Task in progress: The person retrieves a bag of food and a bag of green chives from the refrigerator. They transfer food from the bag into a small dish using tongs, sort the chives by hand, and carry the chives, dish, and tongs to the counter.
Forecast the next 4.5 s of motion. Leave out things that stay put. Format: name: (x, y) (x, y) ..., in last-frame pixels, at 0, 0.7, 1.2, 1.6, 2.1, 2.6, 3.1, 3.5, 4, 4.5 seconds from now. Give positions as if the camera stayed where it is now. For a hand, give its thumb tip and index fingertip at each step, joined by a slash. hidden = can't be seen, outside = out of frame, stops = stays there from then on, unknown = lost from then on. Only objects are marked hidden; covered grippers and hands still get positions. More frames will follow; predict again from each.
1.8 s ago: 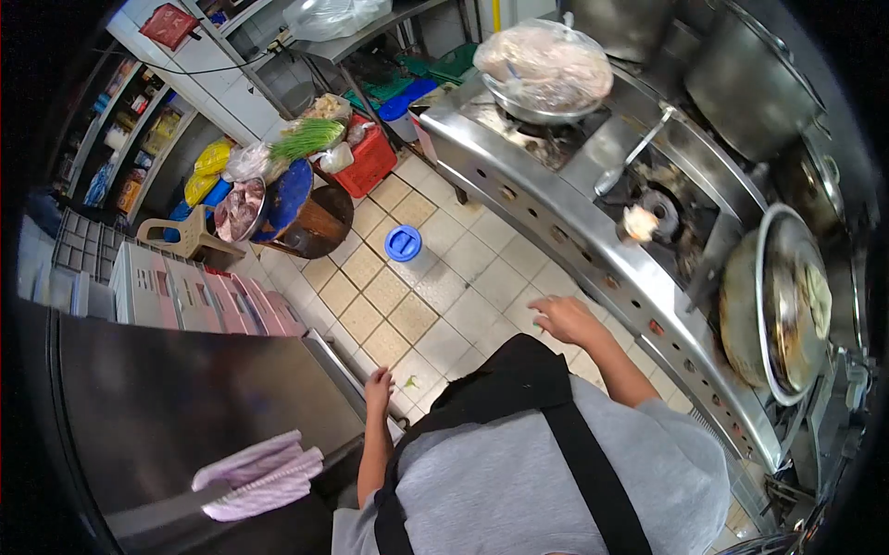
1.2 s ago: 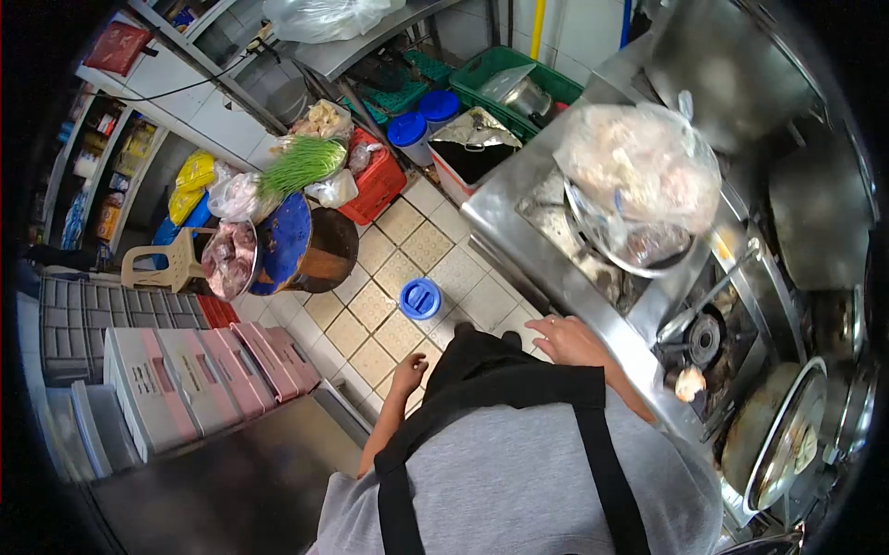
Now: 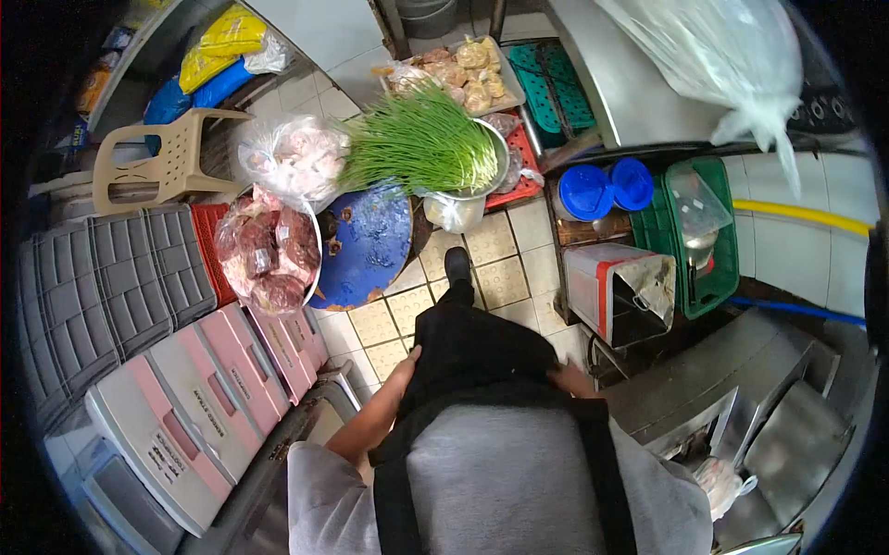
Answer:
small bunch of green chives: hidden hidden hidden hidden hidden hidden (469, 120) (479, 115) (493, 112) (490, 118)
left hand: (419, 348)/(432, 359) (440, 159)/(446, 166) (445, 150)/(451, 157) (462, 144)/(456, 151) (456, 167)/(448, 164) (471, 177)/(463, 171) (457, 144)/(458, 147) (451, 155)/(458, 156) (468, 169)/(467, 172) (473, 148)/(473, 132)
right hand: (546, 375)/(553, 359) (462, 151)/(465, 134) (466, 152)/(472, 130) (468, 153)/(464, 131) (475, 139)/(479, 137) (469, 144)/(472, 132) (477, 139)/(475, 141) (483, 131)/(482, 129) (498, 129)/(496, 127) (497, 130)/(492, 130)

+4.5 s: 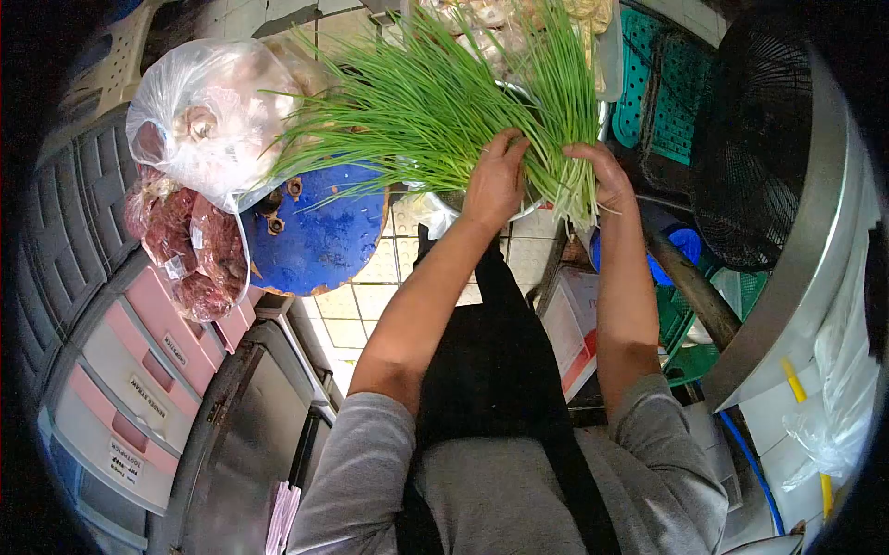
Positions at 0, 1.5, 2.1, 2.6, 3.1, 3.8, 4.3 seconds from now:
small bunch of green chives: (564, 122) (579, 115) (388, 141) (339, 235) (370, 144) (398, 105) (290, 182)
large pile of green chives: (414, 122) (417, 123) (461, 106) (431, 121) (429, 122) (442, 86) (417, 168)
left hand: (516, 163)/(527, 139) (513, 204)/(519, 174) (440, 164)/(446, 142) (403, 240)/(391, 224) (428, 156)/(418, 142) (436, 154)/(438, 131) (331, 200)/(332, 181)
right hand: (567, 151)/(557, 138) (575, 133)/(570, 122) (444, 232)/(453, 161) (491, 128)/(495, 106) (456, 155)/(443, 130) (507, 153)/(518, 115) (467, 234)/(472, 175)

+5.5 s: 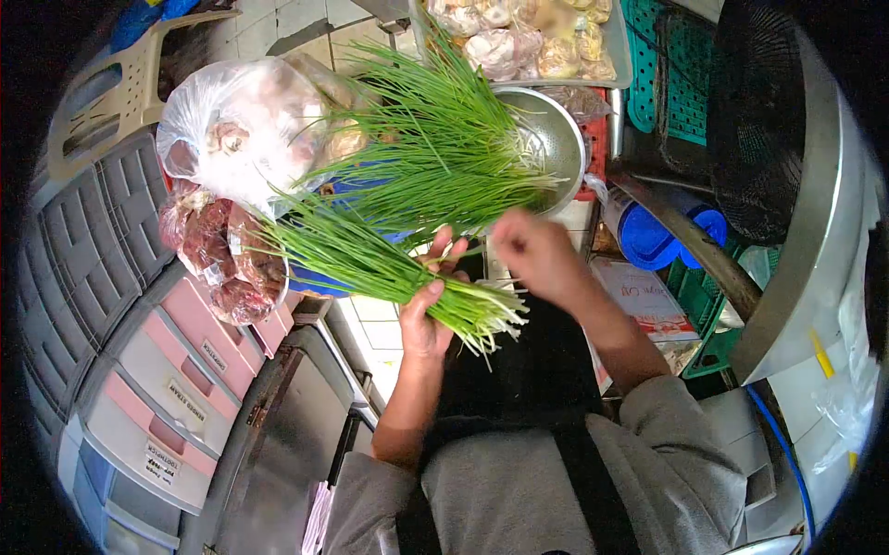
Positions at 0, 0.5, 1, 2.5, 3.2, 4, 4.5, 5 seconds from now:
small bunch of green chives: (389, 273) (396, 304) (391, 181) (424, 206) (418, 198) (420, 184) (404, 191) (416, 211)
large pile of green chives: (442, 153) (435, 160) (428, 143) (467, 140) (479, 142) (479, 133) (467, 135) (468, 144)
round metal bowl: (520, 153) (520, 153) (520, 153) (520, 153) (520, 153) (521, 156) (497, 146) (508, 148)
left hand: (441, 283)/(435, 260) (463, 315)/(450, 295) (453, 195)/(439, 179) (489, 230)/(479, 220) (486, 229)/(477, 217) (490, 214)/(486, 205) (475, 207)/(464, 194) (483, 245)/(475, 235)
right hand: (499, 243)/(502, 239) (468, 123)/(477, 93) (472, 171)/(463, 132) (514, 129)/(518, 109) (549, 122)/(557, 106) (571, 128)/(579, 112) (555, 119)/(557, 109) (529, 180)/(508, 168)

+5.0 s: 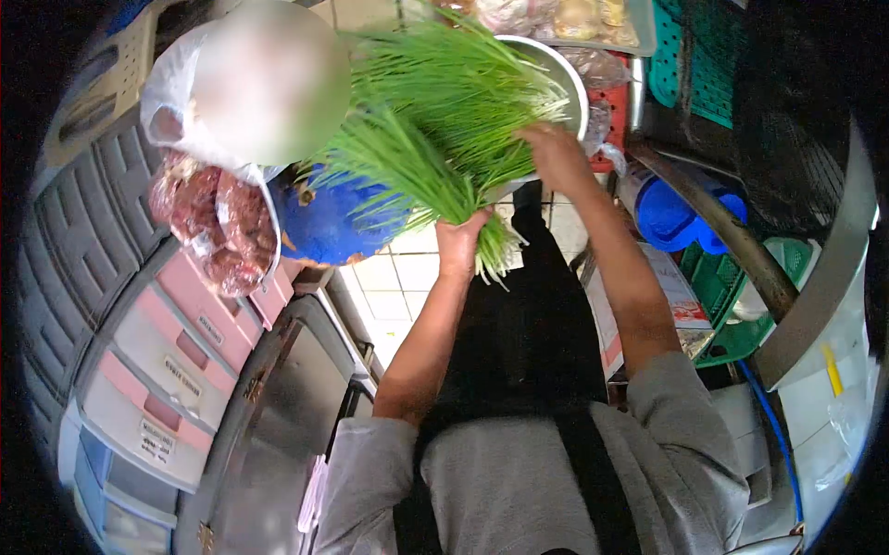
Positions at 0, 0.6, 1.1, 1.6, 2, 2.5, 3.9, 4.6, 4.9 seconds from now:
small bunch of green chives: (417, 173) (329, 322) outside outside outside outside outside outside outside
small metal tongs: hidden hidden hidden hidden hidden hidden (536, 538) outside outside
left hand: (490, 213)/(481, 201) (390, 356)/(388, 320) outside outside outside outside outside outside (550, 554)/(557, 554)
right hand: (543, 144)/(519, 130) (587, 266)/(581, 254) (579, 512)/(587, 506) (546, 536)/(549, 533) (503, 517)/(507, 519) (540, 521)/(545, 534) (529, 538)/(533, 540) outside (532, 554)/outside

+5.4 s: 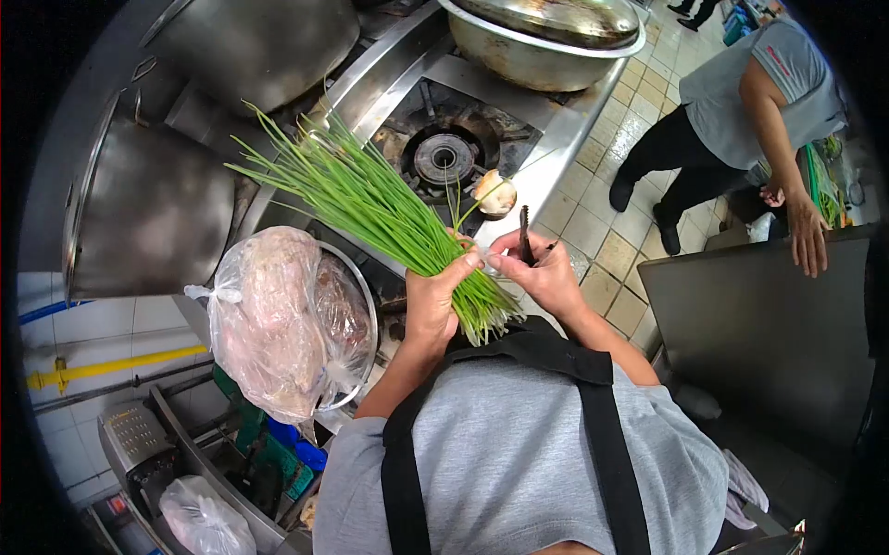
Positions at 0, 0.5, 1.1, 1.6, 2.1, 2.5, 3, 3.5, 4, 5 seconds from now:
small bunch of green chives: (389, 222) (361, 252) (318, 280) (505, 139) (704, 34) (704, 3) outside outside outside outside
small metal dish of food: (493, 196) (493, 196) (490, 194) (612, 170) (675, 120) (687, 93) (697, 69) (703, 51) (714, 31) (722, 4)
small metal tongs: (531, 241) (759, 406) (509, 189) (619, 154) (685, 114) (696, 90) (706, 68) (711, 53) (720, 33) (728, 7)
left hand: (477, 256)/(459, 236) (414, 256)/(399, 242) (371, 277)/(354, 259) (562, 167)/(544, 147) (734, 81)/(725, 70) (722, 36)/(719, 34) (710, 12)/(708, 12) outside outside outside
right hand: (492, 262)/(494, 254) (680, 452)/(632, 471) (507, 202)/(512, 190) (627, 175)/(625, 172) (684, 127)/(683, 131) (690, 89)/(692, 98) (682, 79)/(683, 84) (710, 56)/(711, 61) (720, 35)/(721, 39) (727, 7)/(727, 9)

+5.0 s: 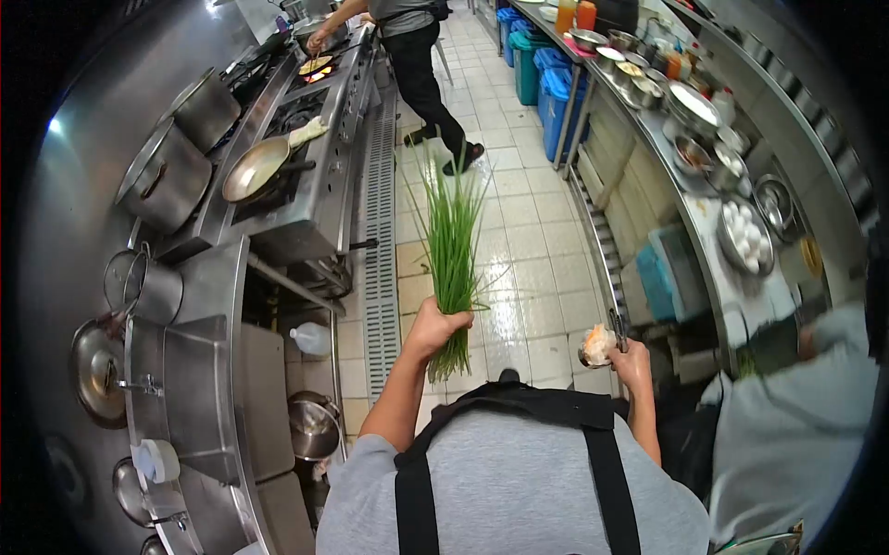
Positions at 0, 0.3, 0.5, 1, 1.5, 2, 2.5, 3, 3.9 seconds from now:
small bunch of green chives: (451, 266) (452, 155) (465, 99) (488, 36) (483, 17) (453, 3) outside outside outside
small metal dish of food: (597, 347) (567, 192) (562, 135) (535, 54) (500, 18) (467, 5) outside outside outside
small metal tongs: (620, 332) (585, 178) (578, 125) (540, 45) (503, 10) outside outside outside outside
left hand: (470, 315)/(467, 311) (456, 188)/(451, 186) (464, 120)/(461, 121) (487, 46)/(485, 47) (479, 22)/(477, 23) (461, 5)/(458, 6) outside outside outside
right hand: (614, 352)/(614, 350) (582, 190)/(582, 195) (574, 133)/(575, 139) (541, 48)/(543, 51) (504, 13)/(505, 15) outside/(473, 1) outside outside outside

